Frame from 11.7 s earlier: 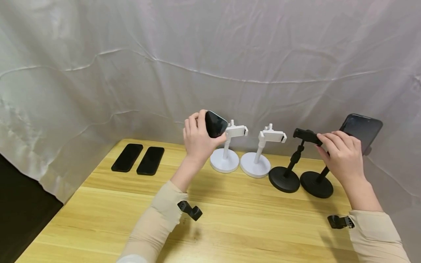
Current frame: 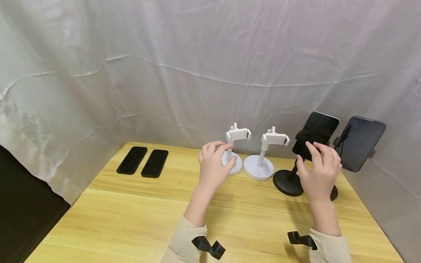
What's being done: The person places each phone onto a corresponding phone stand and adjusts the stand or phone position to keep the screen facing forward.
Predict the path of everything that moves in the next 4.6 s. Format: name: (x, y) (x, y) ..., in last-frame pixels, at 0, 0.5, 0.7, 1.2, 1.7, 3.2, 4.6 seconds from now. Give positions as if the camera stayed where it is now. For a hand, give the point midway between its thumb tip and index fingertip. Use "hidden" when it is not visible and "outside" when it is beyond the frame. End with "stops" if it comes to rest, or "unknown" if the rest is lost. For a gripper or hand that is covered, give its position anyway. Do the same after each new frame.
left hand: (236, 152) (222, 150) (214, 149) (197, 145) (186, 143) (165, 147) (160, 152)
right hand: (305, 149) (293, 149) (290, 148) (285, 140) (283, 138) stops

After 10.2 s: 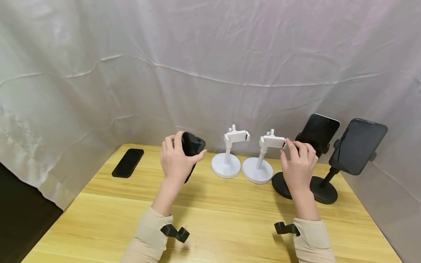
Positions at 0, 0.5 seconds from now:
black phone: (189, 156) (200, 160)
left hand: (195, 143) (208, 148)

